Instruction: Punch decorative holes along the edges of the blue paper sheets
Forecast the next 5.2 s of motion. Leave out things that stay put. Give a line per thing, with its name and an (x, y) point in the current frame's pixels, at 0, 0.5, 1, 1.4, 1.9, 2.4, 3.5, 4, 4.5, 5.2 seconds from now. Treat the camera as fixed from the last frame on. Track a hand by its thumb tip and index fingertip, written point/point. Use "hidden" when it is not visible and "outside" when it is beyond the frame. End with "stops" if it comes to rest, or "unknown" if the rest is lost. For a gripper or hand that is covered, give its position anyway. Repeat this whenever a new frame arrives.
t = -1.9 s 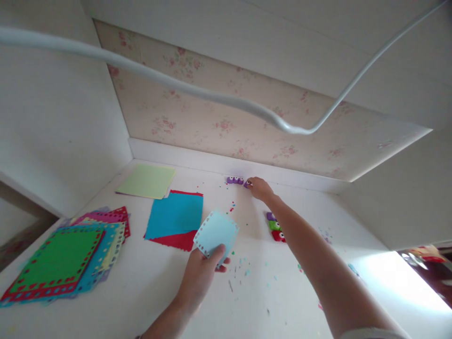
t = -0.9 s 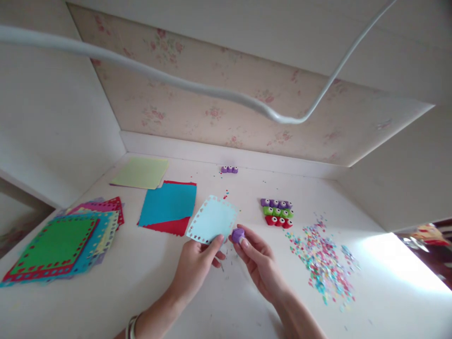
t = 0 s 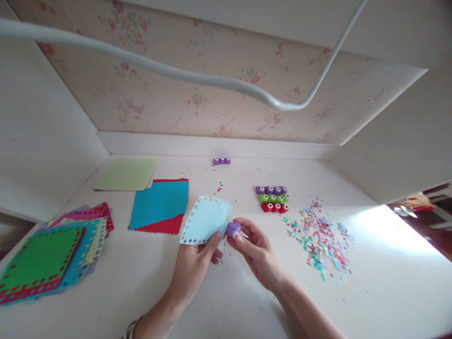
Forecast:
light blue paper sheet: (206, 220) (206, 224) (207, 225) (211, 224) (212, 226) (213, 229) (214, 232) (213, 234) stops
purple craft punch: (233, 230) (237, 229) (238, 230) (238, 231) (242, 235) (243, 236) (245, 234) (247, 235) stops
left hand: (221, 233)/(220, 232) (221, 233)/(220, 239) (223, 234)/(220, 240) (226, 236)/(223, 249) (230, 238)/(228, 243) (231, 239)/(229, 245) (231, 240)/(232, 240) (232, 241)/(230, 255) (233, 242)/(229, 259) (234, 243)/(229, 259)
right hand: (237, 235)/(235, 223) (238, 235)/(236, 224) (238, 237)/(235, 225) (239, 236)/(233, 221) (235, 245)/(229, 235) (231, 250)/(230, 233) (235, 245)/(234, 236) (236, 247)/(234, 240) (239, 248)/(234, 241) (240, 246)/(239, 247)

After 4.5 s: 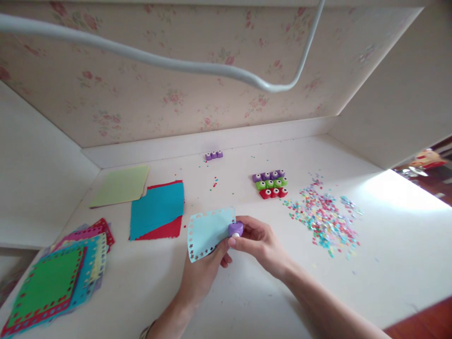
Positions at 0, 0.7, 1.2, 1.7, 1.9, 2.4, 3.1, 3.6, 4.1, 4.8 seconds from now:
light blue paper sheet: (210, 233) (212, 233) (214, 234) (213, 232) (209, 230) (200, 223) (202, 218) stops
purple craft punch: (236, 230) (237, 230) (239, 231) (241, 231) (238, 229) (238, 226) (293, 161) (277, 166) stops
purple craft punch: (220, 154) (220, 154) (220, 154) (220, 154) (220, 154) (220, 154) (220, 154) (220, 154) (220, 154) (226, 163)
left hand: (230, 236)/(230, 253) (231, 237)/(230, 253) (233, 239)/(232, 253) (232, 239)/(229, 256) (229, 235)/(227, 259) (219, 231)/(220, 245) (218, 230)/(217, 245) (219, 230)/(219, 242) (216, 227)/(220, 251) (213, 226)/(217, 229)
right hand: (232, 243)/(228, 236) (233, 241)/(233, 242) (233, 242)/(233, 245) (232, 242)/(233, 244) (233, 242)/(231, 234) (235, 233)/(232, 214) (296, 159)/(294, 158) (279, 165)/(275, 165) unknown

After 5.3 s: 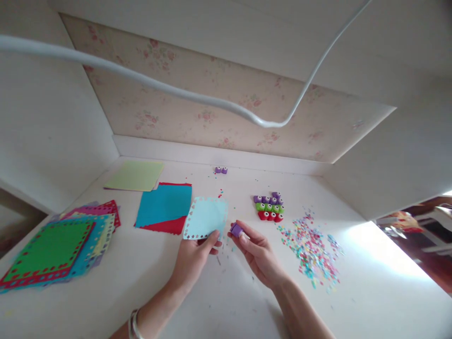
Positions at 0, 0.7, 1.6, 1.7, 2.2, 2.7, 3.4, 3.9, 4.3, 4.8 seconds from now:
light blue paper sheet: (206, 218) (212, 229) (216, 232) (216, 232) (216, 233) (216, 233) (216, 236) (216, 230) (209, 222) (211, 221)
purple craft punch: (236, 230) (237, 235) (239, 237) (239, 236) (243, 235) (244, 234) (245, 237) (244, 235) (256, 227) (281, 186)
left hand: (220, 230)/(216, 228) (225, 238)/(223, 243) (232, 243)/(230, 244) (232, 243)/(230, 244) (233, 243)/(230, 247) (233, 244)/(230, 252) (234, 243)/(230, 249) (232, 242)/(228, 249) (224, 233)/(221, 243) (223, 233)/(219, 245)
right hand: (241, 237)/(236, 223) (236, 245)/(234, 229) (237, 245)/(233, 231) (237, 246)/(232, 233) (240, 245)/(234, 243) (240, 244)/(234, 243) (238, 245)/(235, 251) (238, 243)/(234, 249) (254, 232)/(249, 220) (282, 187)/(279, 184)

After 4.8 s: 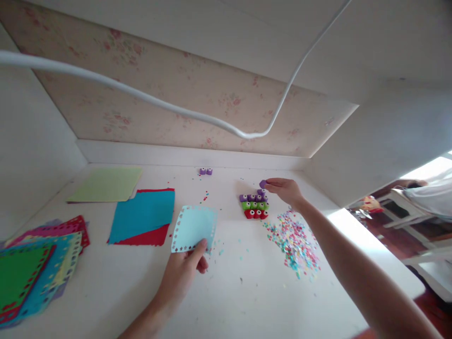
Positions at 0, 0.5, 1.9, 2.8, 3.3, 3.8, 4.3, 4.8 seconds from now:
light blue paper sheet: (194, 228) (195, 228) (191, 225) (199, 236) (199, 232) (196, 236) stops
purple craft punch: (263, 185) (255, 191) stops
purple craft punch: (209, 171) (209, 171) (216, 237) (220, 241) (224, 240) stops
left hand: (207, 240)/(205, 252) (207, 240)/(205, 257) (202, 235)/(202, 240) (207, 244)/(206, 247) (211, 243)/(209, 245) (213, 246)/(211, 245) (212, 246)/(211, 249) (213, 246)/(213, 250)
right hand: (265, 185)/(263, 182) (258, 190)/(254, 191) (222, 239)/(219, 224) (218, 251)/(214, 235) (221, 250)/(217, 237) (219, 250)/(216, 242) (220, 251)/(217, 250) (219, 250)/(215, 251)

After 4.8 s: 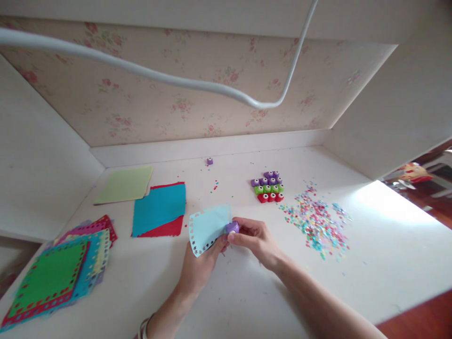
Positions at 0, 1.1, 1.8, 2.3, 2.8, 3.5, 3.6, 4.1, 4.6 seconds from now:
light blue paper sheet: (210, 227) (202, 219) (203, 215) (205, 215) (200, 212) (200, 215) (200, 216) (205, 218) (210, 229)
purple craft punch: (232, 229) (242, 218) (273, 158) (259, 176) stops
purple craft punch: (210, 161) (210, 161) (210, 161) (210, 161) (210, 161) (228, 201) (229, 217) (231, 224) (232, 229)
left hand: (226, 233)/(226, 237) (220, 228)/(218, 228) (216, 225)/(218, 232) (216, 226)/(219, 232) (212, 223)/(213, 228) (213, 224)/(213, 222) (213, 224)/(213, 221) (216, 227)/(215, 227) (218, 231)/(219, 233)
right hand: (230, 237)/(227, 238) (243, 222)/(239, 213) (276, 157)/(271, 158) (263, 173)/(259, 174) (210, 165)/(203, 159) (227, 203)/(226, 193) (230, 223)/(228, 212) (232, 231)/(227, 218) (232, 236)/(228, 224)

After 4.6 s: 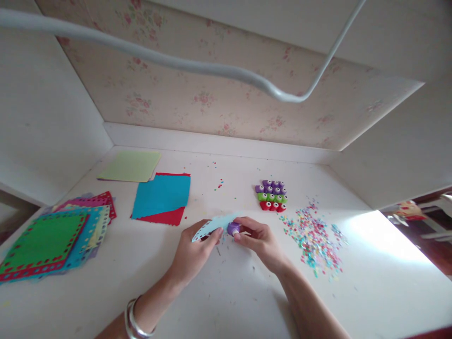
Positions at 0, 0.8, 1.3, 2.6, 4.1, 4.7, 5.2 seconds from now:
light blue paper sheet: (213, 225) (216, 219) (214, 217) (210, 207) (224, 213) (213, 205) (212, 210)
purple craft punch: (234, 229) (231, 232) (232, 232) (251, 221) (261, 181) stops
left hand: (222, 229)/(221, 231) (224, 231)/(221, 238) (224, 230)/(219, 243) (218, 222)/(218, 231) (219, 222)/(217, 233) (211, 215)/(208, 226) (202, 215)/(203, 224)
right hand: (235, 235)/(231, 223) (234, 239)/(230, 226) (232, 237)/(228, 235) (255, 225)/(249, 215) (265, 177)/(259, 175) (290, 220)/(302, 245) (270, 228)/(285, 252)

